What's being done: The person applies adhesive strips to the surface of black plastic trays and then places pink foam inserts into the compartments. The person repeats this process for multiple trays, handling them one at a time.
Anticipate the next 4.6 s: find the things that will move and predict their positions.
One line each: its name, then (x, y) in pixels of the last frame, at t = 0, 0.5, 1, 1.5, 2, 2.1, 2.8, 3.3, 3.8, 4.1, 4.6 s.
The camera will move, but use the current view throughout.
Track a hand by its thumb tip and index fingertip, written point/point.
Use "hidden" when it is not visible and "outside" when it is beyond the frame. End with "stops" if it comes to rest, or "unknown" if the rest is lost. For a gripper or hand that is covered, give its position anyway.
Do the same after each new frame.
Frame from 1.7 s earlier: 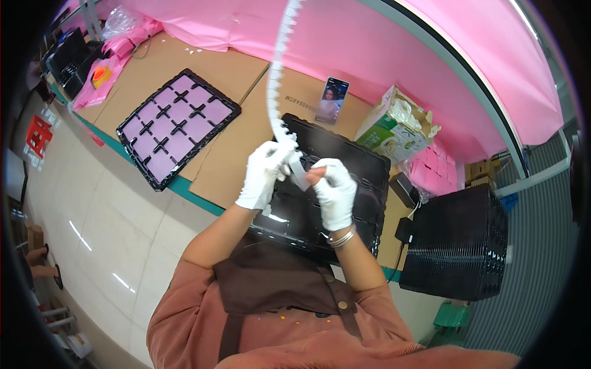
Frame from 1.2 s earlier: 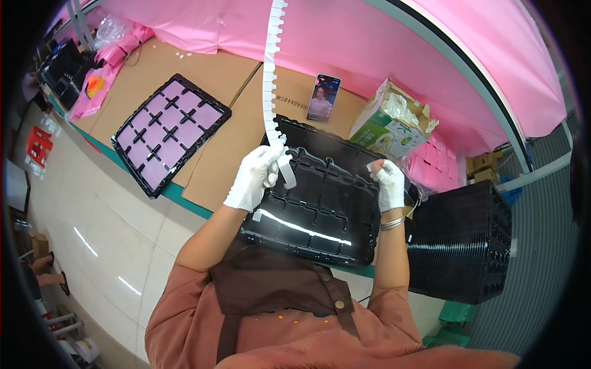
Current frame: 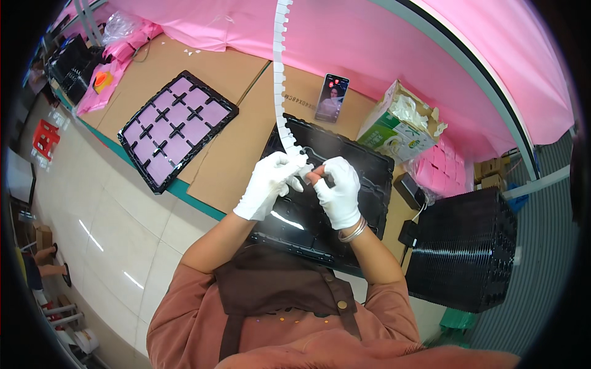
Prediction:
white adhesive tab strip: (279, 92) (261, 93) (260, 95) (291, 95) (291, 104) (279, 98) (264, 100) (263, 101) (258, 107) (255, 109) (251, 109)
small white adhesive tab: hidden hidden hidden hidden (354, 195) (373, 207) (360, 244) (361, 244) (360, 244) (360, 245) hidden
left hand: (301, 159)/(298, 166) (284, 149)/(281, 157) (284, 153)/(280, 158) (311, 170)/(310, 170) (308, 153)/(304, 160) (298, 152)/(297, 155) (277, 151)/(278, 150) (273, 153)/(274, 154) (268, 153)/(270, 154) (263, 154)/(265, 155) (256, 155)/(260, 155)
right hand: (310, 177)/(319, 176) (385, 172)/(387, 172) (382, 164)/(387, 161) (322, 180)/(321, 175) (356, 198)/(360, 198) (377, 209)/(379, 208) (361, 239)/(373, 235) (364, 243)/(367, 240) (363, 246)/(367, 244) (363, 247)/(367, 244) (364, 243)/(370, 240)

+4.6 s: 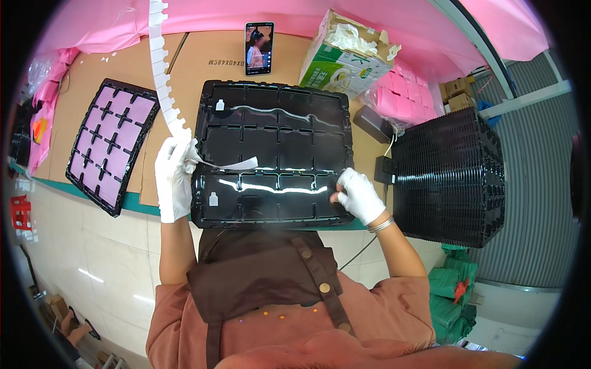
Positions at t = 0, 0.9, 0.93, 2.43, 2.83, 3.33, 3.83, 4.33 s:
white adhesive tab strip: (163, 92) (160, 107) (160, 107) (116, 84) (123, 78) (125, 86) (129, 99) (136, 101)
left hand: (183, 139)/(189, 137) (175, 148)/(181, 146) (176, 148)/(181, 146) (154, 161)/(156, 160) (155, 158)/(161, 159) (155, 157)/(161, 157) (157, 162)/(164, 161) (162, 162)/(168, 160)
right hand: (338, 194)/(342, 189) (336, 195)/(341, 191) (336, 195)/(341, 191) (231, 98)/(229, 98) (228, 106)/(232, 101) (369, 39)/(367, 36) (224, 190)/(223, 187) (220, 195)/(224, 187)

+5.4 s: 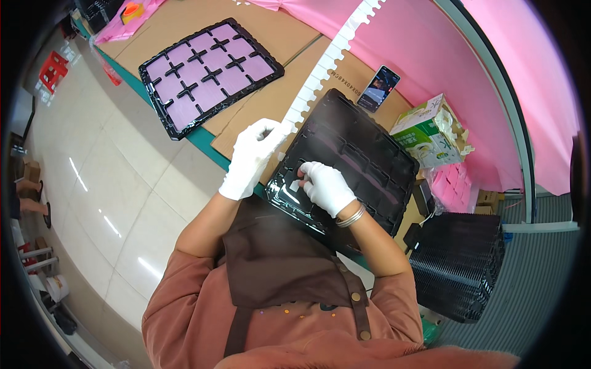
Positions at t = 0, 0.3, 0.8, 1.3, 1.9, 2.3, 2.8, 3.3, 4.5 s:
white adhesive tab strip: (319, 74) (320, 71) (318, 68) (351, 44) (389, 35) stops
pink foam insert sheet: hidden hidden hidden hidden hidden hidden (458, 187) (370, 206) (352, 178)
left hand: (284, 131)/(287, 132) (285, 131)/(287, 131) (282, 130)/(284, 131) (277, 123)/(277, 123) (268, 110)/(259, 100) (280, 117)/(271, 106) (390, 180)/(386, 200) (342, 153)/(350, 176) (316, 149)/(311, 122)
right hand: (301, 183)/(304, 177) (298, 185)/(304, 182) (375, 165)/(377, 163) (456, 174)/(457, 174) (433, 182)/(437, 180) (438, 182)/(437, 181) (445, 207)/(445, 204) (384, 219)/(387, 208) (388, 196)/(404, 185)

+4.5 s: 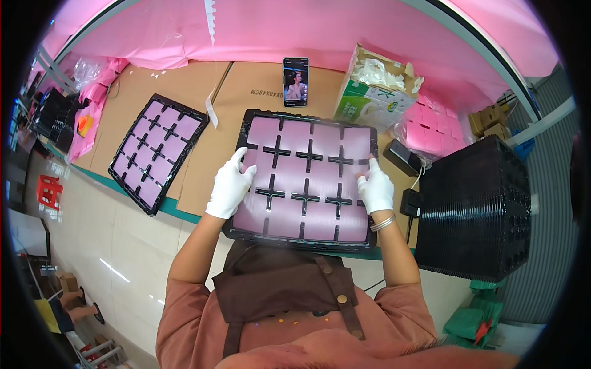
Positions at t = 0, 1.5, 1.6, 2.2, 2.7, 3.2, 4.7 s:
white adhesive tab strip: (213, 48) (213, 48) (213, 48) (213, 48) (213, 48) (213, 48) (194, 22)
black plastic tray: (306, 180) (306, 180) (306, 180) (306, 180) (306, 176) (193, 152) (150, 152)
pink foam insert sheet: (307, 179) (307, 179) (307, 179) (307, 179) (304, 178) (191, 153) (150, 152)
left hand: (255, 171)/(242, 150) (265, 138)/(265, 133) (268, 178)/(263, 176) (299, 229)/(289, 226) (233, 184)/(230, 184) (145, 217)/(133, 203) (205, 83)/(218, 76)
right hand: (358, 176)/(372, 156) (374, 152)/(371, 150) (360, 182)/(356, 186) (318, 218)/(325, 218) (382, 202)/(381, 201) (383, 196)/(376, 175) (224, 73)/(218, 83)

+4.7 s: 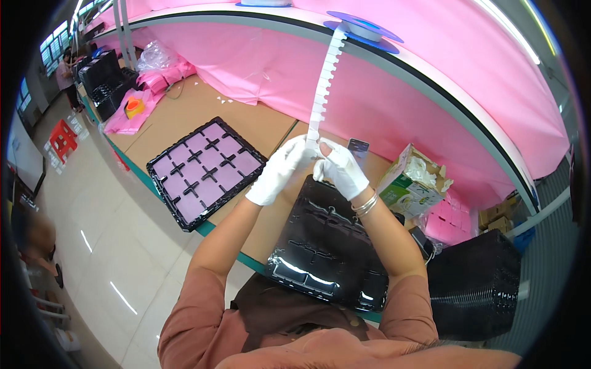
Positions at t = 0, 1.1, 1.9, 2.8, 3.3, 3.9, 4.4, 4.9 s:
white adhesive tab strip: (322, 90) (310, 117) (308, 141) (285, 158) (272, 160) (268, 149) (283, 150) (283, 156)
left hand: (301, 142)/(305, 137) (283, 205)/(286, 202) (261, 261)/(263, 263) (297, 225)/(303, 217) (288, 218)/(289, 224) (270, 219)/(273, 222) (290, 222)/(288, 226) (298, 229)/(294, 234)
right hand: (324, 142)/(308, 145) (370, 29)/(368, 26) (404, 74)/(407, 61) (302, 241)/(301, 238) (318, 235)/(320, 235) (371, 169)/(372, 171) (384, 191)/(385, 189) (302, 237)/(308, 235)

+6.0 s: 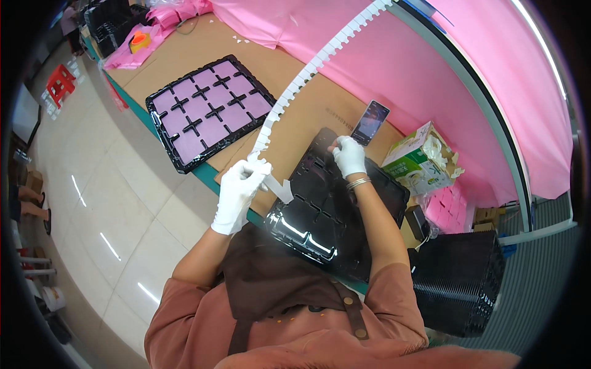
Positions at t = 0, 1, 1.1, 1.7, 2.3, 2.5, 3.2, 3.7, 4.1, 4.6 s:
white adhesive tab strip: (292, 90) (299, 103) (296, 102) (274, 104) (305, 117) (300, 113) (302, 120) (304, 114) (341, 123) (338, 130)
small white adhesive tab: hidden (319, 197) (319, 197) (292, 214) hidden hidden hidden hidden hidden hidden
small white adhesive tab: hidden hidden hidden hidden hidden (311, 212) (404, 199) (392, 200) (406, 206) (406, 206)
left hand: (268, 166)/(264, 170) (293, 166)/(295, 169) (288, 162)/(290, 165) (238, 161)/(244, 165) (297, 194)/(299, 199) (307, 188)/(304, 194) (291, 176)/(292, 181) (280, 173)/(283, 182) (348, 202)/(346, 203) (347, 195)/(343, 204)
right hand: (338, 148)/(337, 146) (317, 201)/(322, 198) (321, 203)/(327, 200) (295, 210)/(306, 207) (301, 206)/(304, 200) (312, 211)/(312, 207) (405, 197)/(405, 197) (390, 199)/(399, 197) (355, 215)/(357, 209) (355, 235)/(363, 233)

